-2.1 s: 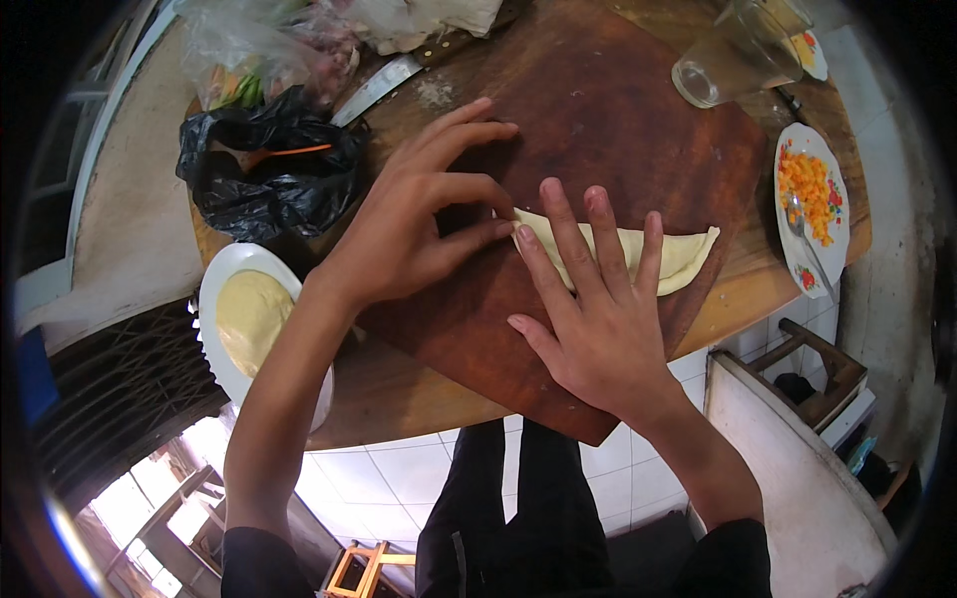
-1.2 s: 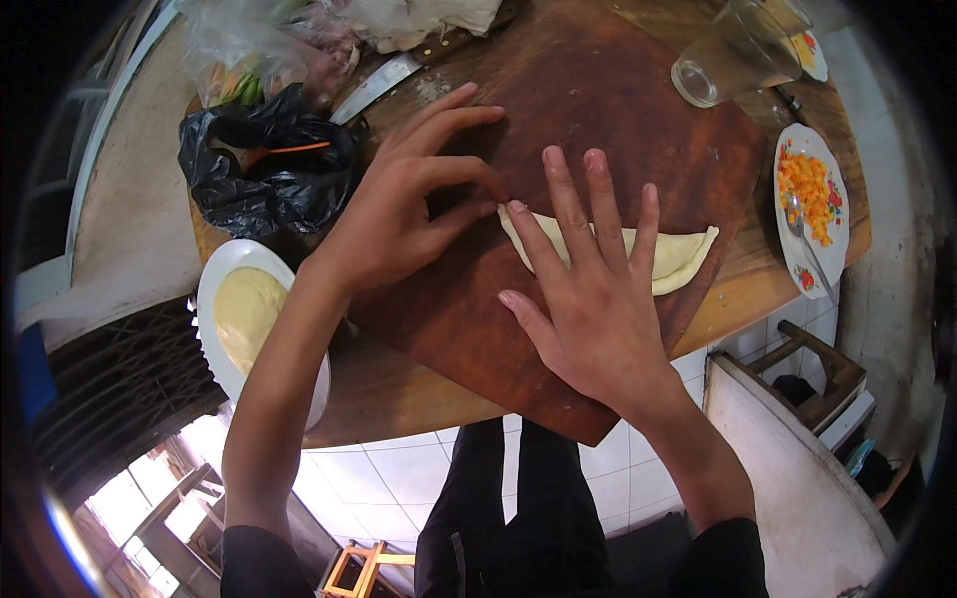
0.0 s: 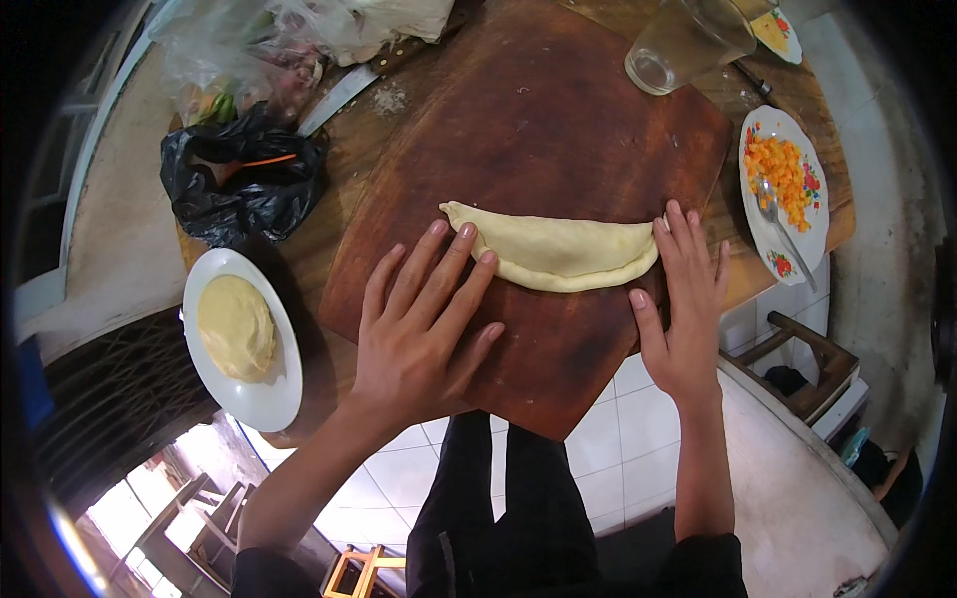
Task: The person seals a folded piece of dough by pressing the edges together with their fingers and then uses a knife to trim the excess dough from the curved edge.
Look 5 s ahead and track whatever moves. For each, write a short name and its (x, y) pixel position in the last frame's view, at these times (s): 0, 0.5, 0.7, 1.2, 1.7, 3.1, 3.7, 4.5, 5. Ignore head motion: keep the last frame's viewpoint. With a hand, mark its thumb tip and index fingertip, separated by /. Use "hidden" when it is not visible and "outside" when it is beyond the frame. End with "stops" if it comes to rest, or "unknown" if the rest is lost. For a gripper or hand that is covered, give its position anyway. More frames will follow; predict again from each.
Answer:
left hand: (481, 325)/(487, 254) (505, 316)/(531, 281) (519, 306)/(541, 284) (523, 300)/(536, 268) (513, 297)/(510, 123) (428, 226)/(454, 217) (449, 231)/(448, 207) (448, 248)/(463, 235) (451, 244)/(459, 230)
right hand: (637, 289)/(658, 222) (620, 291)/(625, 241) (620, 287)/(624, 239) (598, 305)/(594, 272) (586, 288)/(597, 176) (601, 288)/(635, 148) (629, 275)/(662, 173) (635, 267)/(665, 190) (637, 268)/(666, 193)

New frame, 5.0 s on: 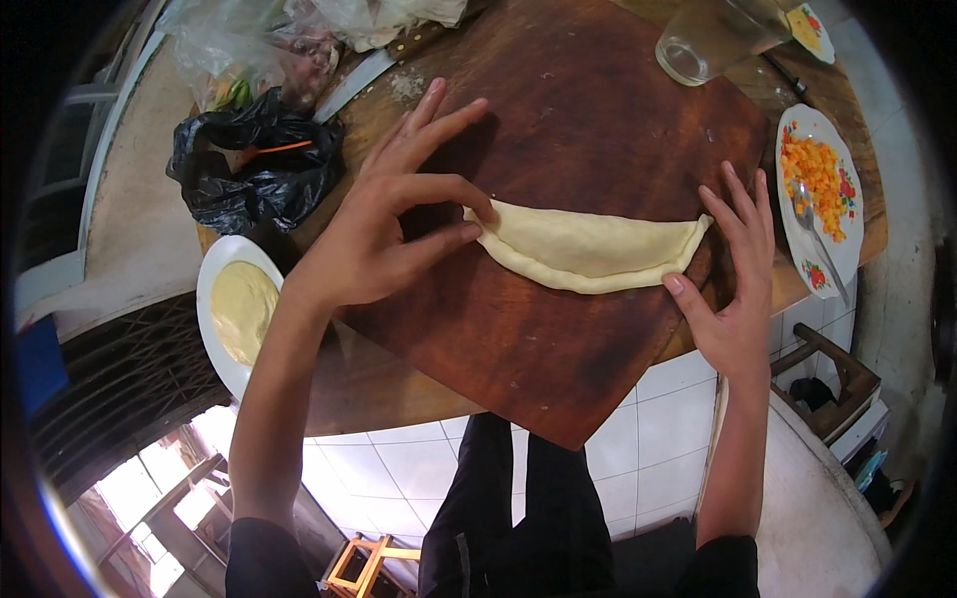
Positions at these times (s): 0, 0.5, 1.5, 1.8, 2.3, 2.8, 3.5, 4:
folded half-moon dough: (588, 248) (586, 247) (587, 249) (587, 249) (587, 249) (574, 245) (591, 251) (622, 253)
left hand: (471, 237)/(480, 222) (455, 218)/(472, 208) (465, 241)/(458, 183) (468, 231)/(464, 190) (444, 250)/(445, 202) (465, 247)/(454, 201) (480, 240)/(461, 201) (479, 247)/(464, 204)

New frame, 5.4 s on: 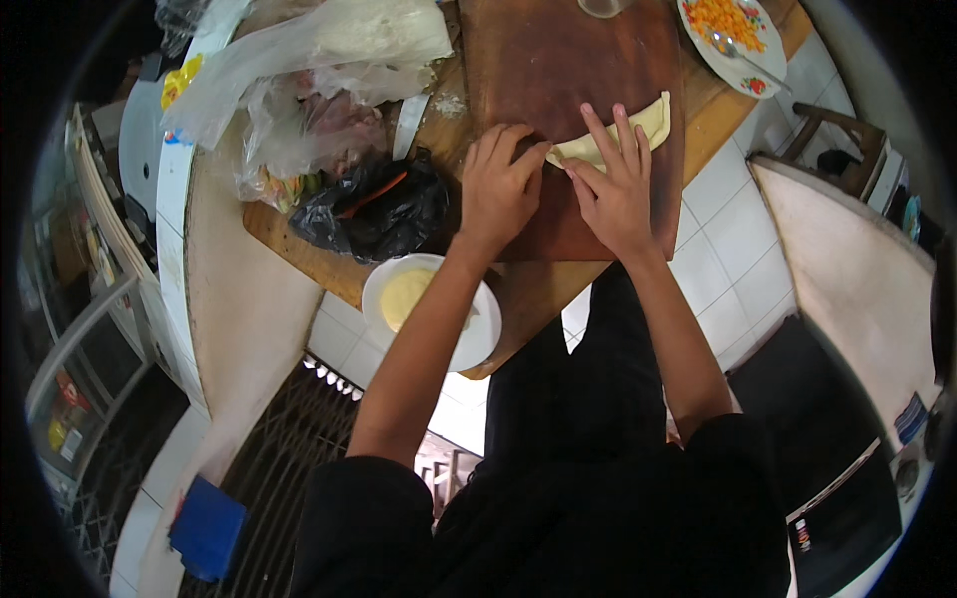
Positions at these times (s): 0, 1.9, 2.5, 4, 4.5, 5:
left hand: (531, 165)/(541, 141) (543, 161)/(551, 149) (550, 165)/(560, 153) (561, 164)/(559, 119) (611, 188)/(571, 108) (602, 185)/(567, 114)
right hand: (571, 171)/(568, 164) (573, 172)/(578, 163) (576, 169)/(573, 162) (635, 183)/(653, 158) (636, 154)/(660, 123) (619, 150)/(666, 123)

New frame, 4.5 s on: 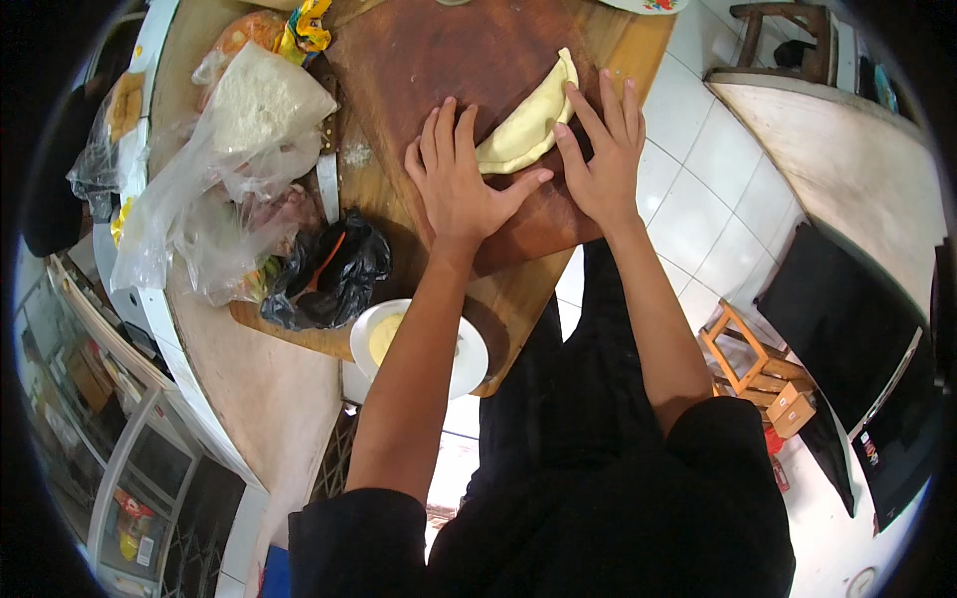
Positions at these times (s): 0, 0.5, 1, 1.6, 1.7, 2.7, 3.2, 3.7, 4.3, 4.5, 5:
right hand: (560, 127)/(574, 84) (540, 130)/(581, 81) (558, 92)/(565, 52) (567, 57)/(581, 57) (572, 60)/(583, 60) (585, 103)/(578, 77) (595, 112)/(574, 89) (572, 94)/(587, 93) (586, 95)/(593, 85) (594, 103)/(597, 81) (537, 110)/(579, 64)

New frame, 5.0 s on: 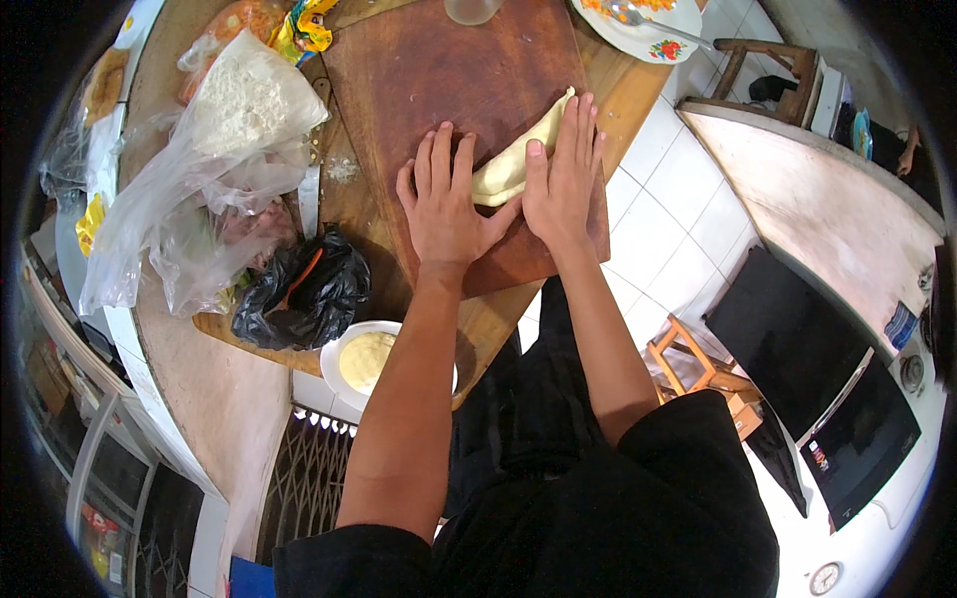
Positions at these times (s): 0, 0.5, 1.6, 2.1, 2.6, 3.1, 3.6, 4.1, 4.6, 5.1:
left hand: (517, 192)/(470, 137) (523, 194)/(465, 138) (514, 189)/(458, 136) (488, 175)/(420, 120) (450, 165)/(398, 143) (840, 210)/(859, 172) unknown
right hand: (526, 142)/(572, 99) (574, 133)/(598, 100) (548, 194)/(567, 137) (689, 273)/(722, 246) (746, 250)/(753, 242) (823, 142)/(797, 115) unknown

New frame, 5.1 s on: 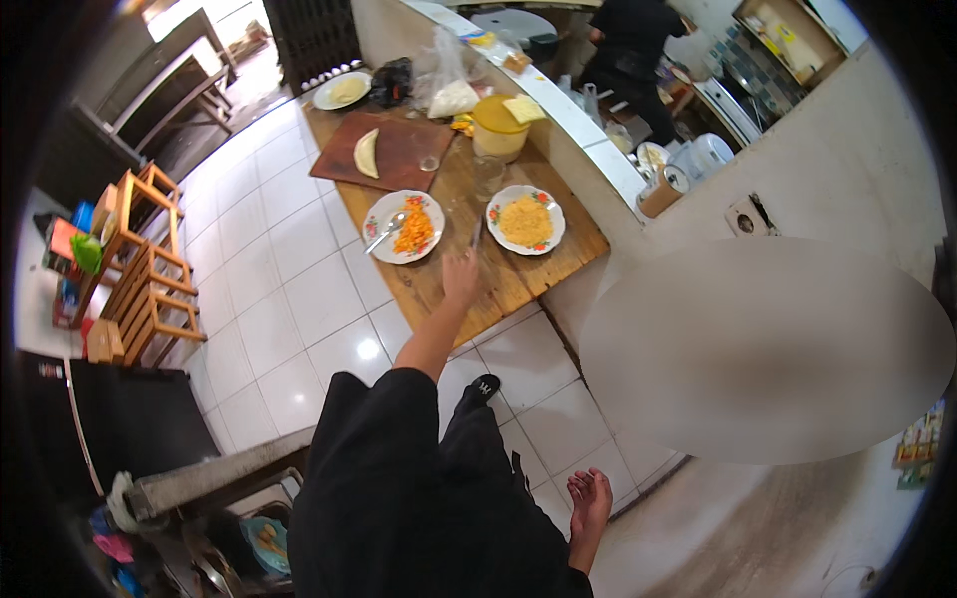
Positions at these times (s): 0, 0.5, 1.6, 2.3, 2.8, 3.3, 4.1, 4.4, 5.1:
knife with light wooden handle: (474, 244) (462, 339) (250, 164) (276, 129) (287, 139) (303, 146) (381, 159) (414, 159) (415, 150)
left hand: (473, 276)/(470, 251) (458, 373)/(448, 352) (258, 150)/(262, 159) (302, 109)/(304, 114) (318, 123)/(321, 127) (346, 133)/(352, 138) (398, 119)/(401, 119) (419, 134)/(423, 131) (423, 130)/(426, 131)
right hand: (599, 476)/(591, 472) (496, 397)/(482, 388) (272, 188)/(265, 200) (274, 148)/(268, 156) (278, 161)/(272, 166) (288, 150)/(286, 153) (369, 182)/(381, 182) (407, 183)/(419, 177) (349, 188)/(362, 183)

